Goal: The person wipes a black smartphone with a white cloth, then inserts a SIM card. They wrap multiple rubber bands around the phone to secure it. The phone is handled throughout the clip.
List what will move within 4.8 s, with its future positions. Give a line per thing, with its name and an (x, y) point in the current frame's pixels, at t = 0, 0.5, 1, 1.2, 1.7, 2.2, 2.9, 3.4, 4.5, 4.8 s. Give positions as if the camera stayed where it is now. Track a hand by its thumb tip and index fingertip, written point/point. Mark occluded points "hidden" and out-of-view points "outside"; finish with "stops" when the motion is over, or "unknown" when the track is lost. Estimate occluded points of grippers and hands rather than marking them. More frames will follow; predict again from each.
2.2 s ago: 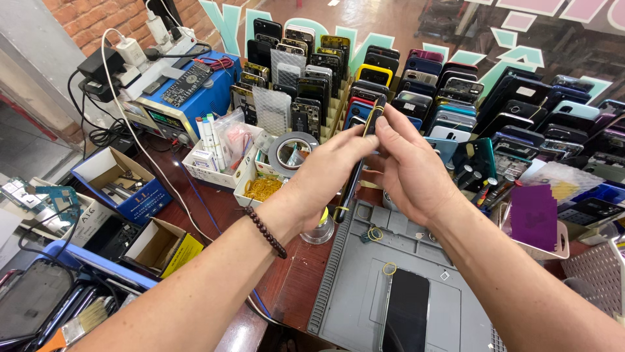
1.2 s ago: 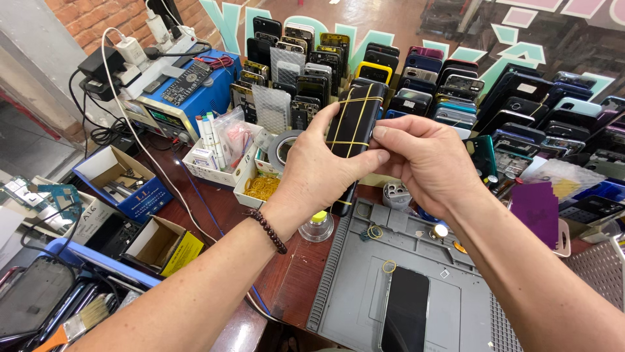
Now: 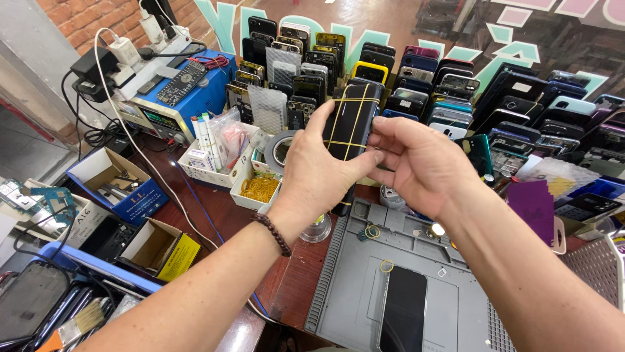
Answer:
black smartphone wrapped in yellow rubber bands: (350, 144) (346, 141) (343, 138) (346, 139) (343, 141) (339, 144) (340, 141) (342, 142) (339, 154) (340, 154)
left hand: (377, 158)/(332, 100) (379, 149)/(322, 95) (376, 146)/(316, 95) (380, 144)/(320, 97) (373, 142)/(324, 108) (371, 150)/(318, 107) (371, 144)/(320, 107) (371, 143)/(326, 110) (319, 119)/(375, 140) (318, 119)/(376, 138)
right hand: (382, 118)/(372, 122) (371, 123)/(361, 115) (367, 119)/(356, 115) (364, 111)/(358, 110) (359, 119)/(351, 111) (355, 122)/(350, 121) (357, 124)/(345, 113) (359, 124)/(353, 114) (375, 109)/(367, 94) (380, 110)/(373, 91)

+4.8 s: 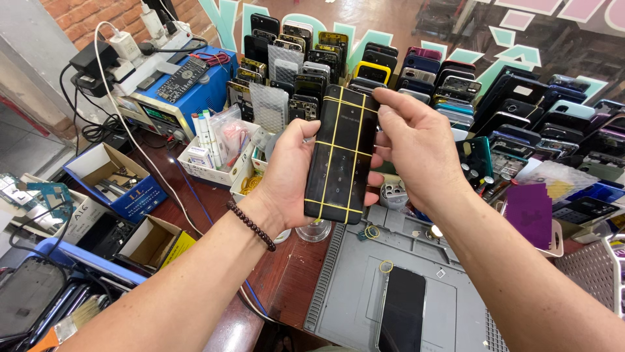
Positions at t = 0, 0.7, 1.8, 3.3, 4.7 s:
left hand: (320, 119)/(378, 139) (340, 127)/(365, 142) (331, 123)/(382, 140) (323, 129)/(375, 145) (331, 130)/(380, 155)
right hand: (383, 111)/(376, 92) (364, 123)/(375, 90) (385, 104)/(373, 89) (373, 109)/(361, 98) (385, 119)/(374, 109)

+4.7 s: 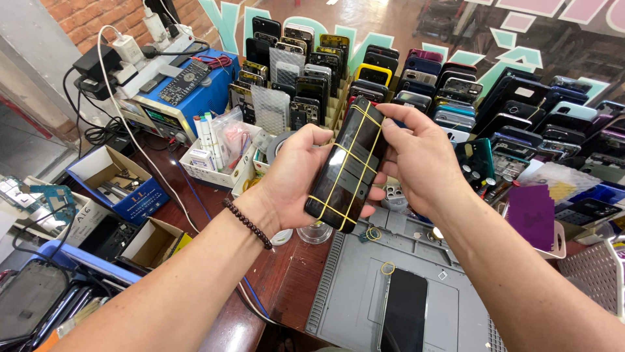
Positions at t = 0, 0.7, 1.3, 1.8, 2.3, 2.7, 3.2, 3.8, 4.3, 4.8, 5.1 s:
black smartphone wrapped in yellow rubber bands: (349, 164) (394, 175) (538, 236) outside outside outside outside outside outside outside outside
left hand: (332, 131)/(381, 157) (404, 159)/(410, 166) (580, 244)/(543, 197) outside outside outside outside outside outside outside outside
right hand: (386, 120)/(375, 110) (453, 164)/(420, 169) (590, 225)/(569, 227) outside outside outside outside outside outside outside outside

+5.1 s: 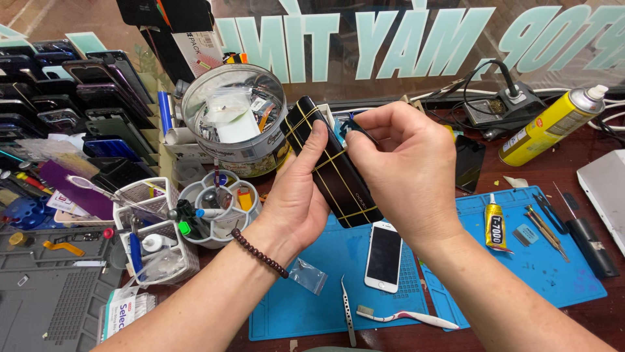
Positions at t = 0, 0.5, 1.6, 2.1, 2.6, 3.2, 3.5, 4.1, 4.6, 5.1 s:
black smartphone wrapped in yellow rubber bands: (331, 163) (329, 166) (335, 167) (341, 168) (342, 173) (344, 175) (344, 176) (340, 169) (340, 161) (342, 150)
small blue pry pick: (351, 128) (350, 134) (353, 137) (355, 140) (358, 142) (362, 145) (365, 152) (363, 150) (368, 145) (373, 136)
left hand: (316, 125)/(334, 132) (317, 130)/(335, 133) (326, 131)/(346, 136) (330, 124)/(369, 135) (331, 128)/(369, 144) (331, 135)/(358, 144) (333, 134)/(357, 146) (333, 128)/(353, 139) (334, 119)/(351, 128) (340, 109)/(357, 120)
right hand: (349, 133)/(354, 124) (349, 138)/(353, 130) (354, 142)/(358, 134) (356, 141)/(359, 138) (359, 144)/(363, 142) (358, 148)/(349, 129) (363, 153)/(354, 137) (364, 151)/(357, 138) (368, 144)/(358, 129) (374, 136)/(362, 121)

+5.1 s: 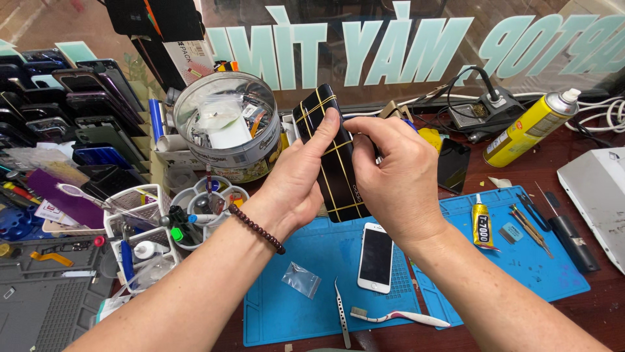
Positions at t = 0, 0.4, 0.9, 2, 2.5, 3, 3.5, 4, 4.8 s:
black smartphone wrapped in yellow rubber bands: (332, 154) (333, 159) (329, 161) (335, 158) (335, 157) (333, 159) (335, 167) stops
small blue pry pick: (359, 138) (357, 134) hidden (351, 127) (351, 128) (352, 129) (353, 136) (358, 139) (371, 143)
left hand: (328, 114)/(345, 124) (324, 116)/(348, 132) (330, 119)/(341, 135) (320, 120)/(346, 127) (324, 122)/(340, 125) (328, 122)/(341, 126) (329, 130)/(342, 136) (330, 132)/(343, 137) (335, 126)/(347, 122)
right hand: (362, 139)/(350, 125) (354, 138)/(350, 115) (350, 142)/(344, 124) (347, 128)/(347, 119) (349, 129)/(352, 117) (349, 132)/(351, 124) (351, 139)/(350, 113) (350, 141)/(342, 131) (353, 140)/(356, 136)

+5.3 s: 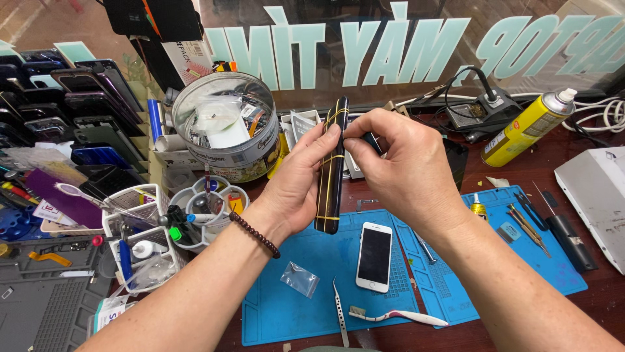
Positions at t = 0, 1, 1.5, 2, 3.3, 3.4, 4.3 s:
small blue pry pick: (368, 143) hidden hidden hidden hidden hidden (361, 224)
left hand: (332, 128)/(343, 122) (335, 124)/(347, 122) (336, 129)/(345, 122) (334, 122)/(332, 111) (310, 137)/(361, 144) (310, 137)/(361, 144) (316, 135)/(342, 158)
right hand: (347, 141)/(351, 133) (351, 137)/(353, 140) (356, 135)/(353, 137) (358, 132)/(351, 134) (393, 135)/(386, 136) (393, 142)/(387, 144) (372, 151)/(362, 156)

